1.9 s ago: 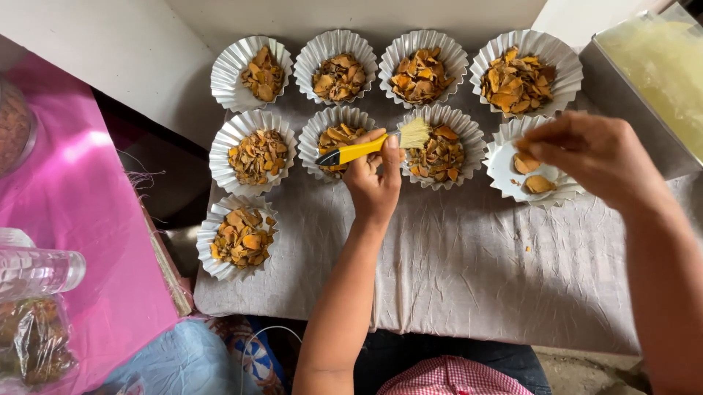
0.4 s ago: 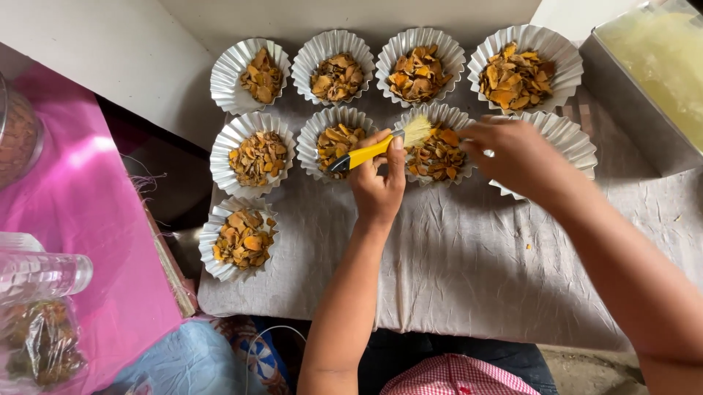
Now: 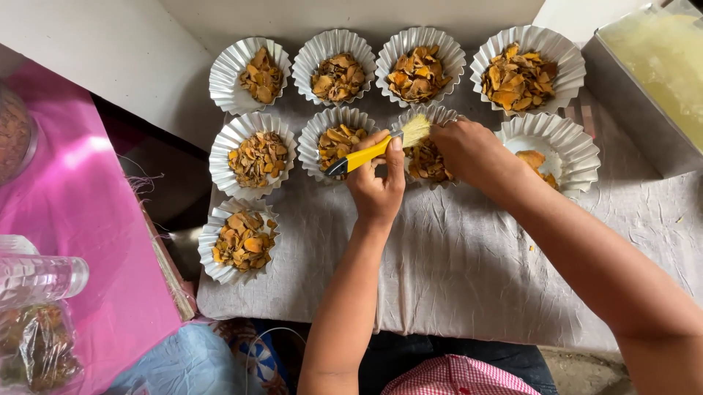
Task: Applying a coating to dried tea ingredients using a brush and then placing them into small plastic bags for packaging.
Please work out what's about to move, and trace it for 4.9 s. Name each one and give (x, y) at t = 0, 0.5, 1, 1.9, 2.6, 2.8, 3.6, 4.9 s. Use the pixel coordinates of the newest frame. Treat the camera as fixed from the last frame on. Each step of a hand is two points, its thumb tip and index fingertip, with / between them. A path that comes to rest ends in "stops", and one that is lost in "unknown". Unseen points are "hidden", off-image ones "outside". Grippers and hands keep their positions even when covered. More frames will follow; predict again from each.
yellow-handled brush: (377, 149) (378, 150) (374, 149) (367, 149) (364, 148) (382, 152) (363, 148) (359, 145)
bright orange dried slice: (449, 134) (448, 133) (470, 147) (512, 172) stops
left hand: (397, 141)/(386, 130) (397, 143)/(389, 134) (394, 146)/(383, 134) (386, 143)/(375, 132) (381, 142)/(372, 131) (405, 149)/(399, 138) (382, 142)/(371, 130) (379, 137)/(368, 127)
right hand: (451, 150)/(442, 142) (456, 144)/(461, 126) (492, 155)/(483, 136) (561, 173)/(561, 166) (438, 143)/(434, 138) (446, 128)/(446, 124) (423, 162)/(421, 155) (415, 156)/(416, 137)

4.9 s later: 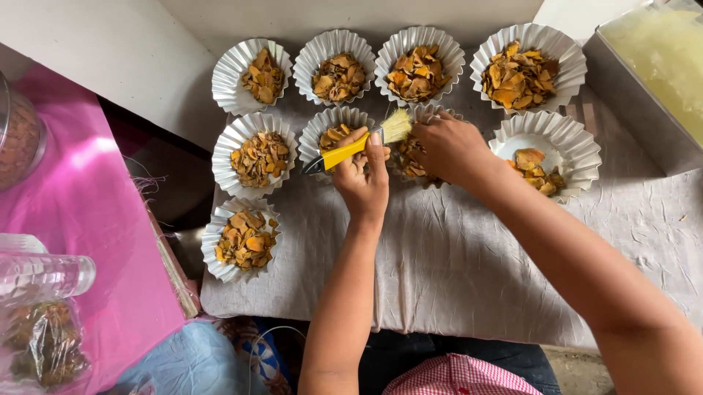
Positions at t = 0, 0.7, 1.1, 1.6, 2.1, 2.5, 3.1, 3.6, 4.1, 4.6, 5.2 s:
yellow-handled brush: (357, 146) (370, 149) (363, 146) (361, 144) (366, 149) (363, 149) (375, 149) (369, 149) (368, 147) (377, 148) (361, 146)
left hand: (376, 138)/(366, 128) (386, 144)/(379, 136) (384, 142)/(375, 133) (378, 138)/(369, 130) (387, 142)/(380, 134) (381, 142)/(374, 132) (401, 146)/(396, 136) (390, 146)/(382, 134) (386, 141)/(379, 131) (396, 145)/(395, 135) (382, 143)/(374, 131)
right hand: (414, 157)/(415, 138) (469, 126)/(467, 119) (507, 152)/(509, 127) (438, 152)/(439, 150) (532, 156)/(532, 151) (446, 161)/(443, 161) (437, 145)/(438, 132) (548, 160)/(542, 143) (453, 168)/(454, 169) (437, 136)/(431, 130) (513, 153)/(510, 131)

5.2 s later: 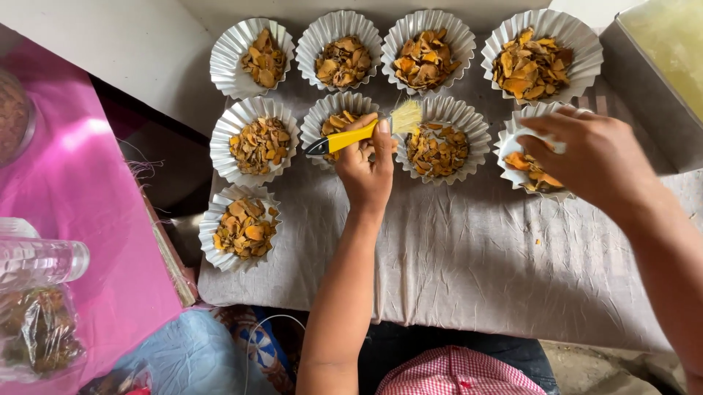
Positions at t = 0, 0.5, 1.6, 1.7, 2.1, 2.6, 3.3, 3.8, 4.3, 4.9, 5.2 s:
yellow-handled brush: (364, 133) (358, 134) (379, 137) (379, 137) (374, 138) (377, 137) (375, 140) (366, 136) (361, 137) (354, 135) (364, 131)
left hand: (385, 130)/(376, 118) (378, 127)/(367, 114) (399, 134)/(390, 121) (399, 135)/(390, 122) (395, 131)/(386, 117) (397, 131)/(387, 118) (397, 133)/(392, 123) (386, 130)/(381, 122) (378, 128)/(370, 119) (367, 129)/(368, 121) (385, 129)/(380, 120)
right hand: (520, 143)/(517, 120) (427, 156)/(421, 144) (556, 166)/(556, 147) (555, 162)/(556, 141) (445, 173)/(450, 163) (437, 156)/(434, 145) (450, 126)/(450, 118) (549, 163)/(545, 139) (428, 160)/(431, 141) (442, 119)/(436, 115) (478, 107)/(464, 99)

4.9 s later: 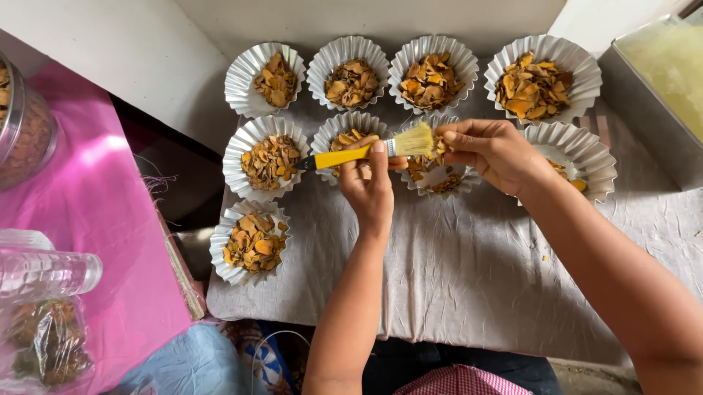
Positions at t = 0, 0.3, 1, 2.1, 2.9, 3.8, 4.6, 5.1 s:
yellow-handled brush: (366, 153) (375, 149) (367, 155) (372, 154) (366, 150) (425, 163) (407, 152) (375, 148)
left hand: (378, 147)/(379, 139) (395, 147)/(391, 138) (384, 148)/(376, 136) (389, 145)/(381, 136) (385, 147)/(380, 137) (444, 173)/(440, 169) (428, 156)/(419, 147) (392, 143)/(382, 132)
right hand: (449, 137)/(444, 134) (485, 126)/(471, 119) (436, 164)/(426, 145) (430, 181)/(433, 177) (476, 158)/(471, 150) (480, 168)/(470, 150) (476, 164)/(467, 143) (417, 181)/(420, 163)

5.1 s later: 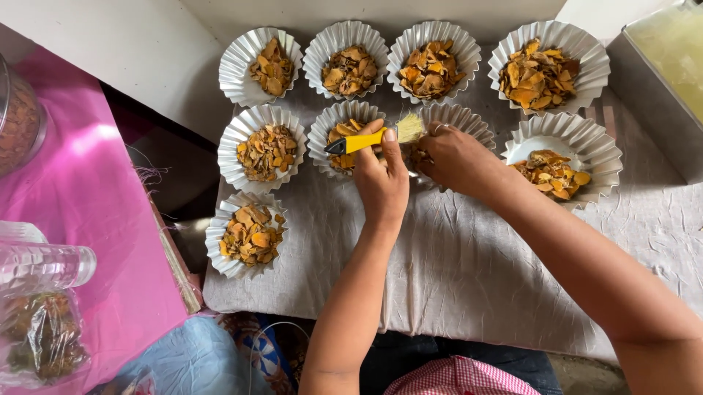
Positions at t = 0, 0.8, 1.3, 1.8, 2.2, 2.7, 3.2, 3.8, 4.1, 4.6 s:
left hand: (391, 134)/(380, 122) (395, 139)/(391, 128) (402, 140)/(395, 127) (394, 134)/(383, 117) (392, 134)/(381, 119) (385, 136)/(377, 121) (395, 138)/(395, 128) stops
right hand: (416, 172)/(419, 154) (456, 121)/(452, 113) (534, 154)/(536, 133) (428, 154)/(426, 148) (420, 166)/(418, 146) (431, 148)/(429, 137) (464, 134)/(463, 128) (493, 164)/(489, 140) (437, 174)/(436, 167) (444, 171)/(442, 161)

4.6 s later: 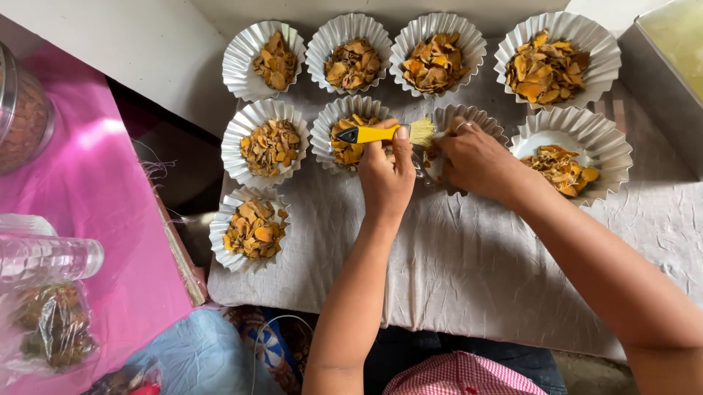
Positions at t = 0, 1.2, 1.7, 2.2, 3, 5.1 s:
yellow-handled brush: (384, 134) (382, 134) (364, 137) (381, 135) (380, 136) (374, 139)
left hand: (403, 130)/(397, 122) (401, 130)/(396, 123) (382, 132)/(379, 120) (401, 136)/(398, 126) (399, 132)/(393, 123) (394, 138)/(388, 124)
right hand: (448, 165)/(446, 155) (424, 169)/(427, 160) (437, 137)/(439, 130) (571, 158)/(561, 146) (445, 165)/(449, 164) unknown

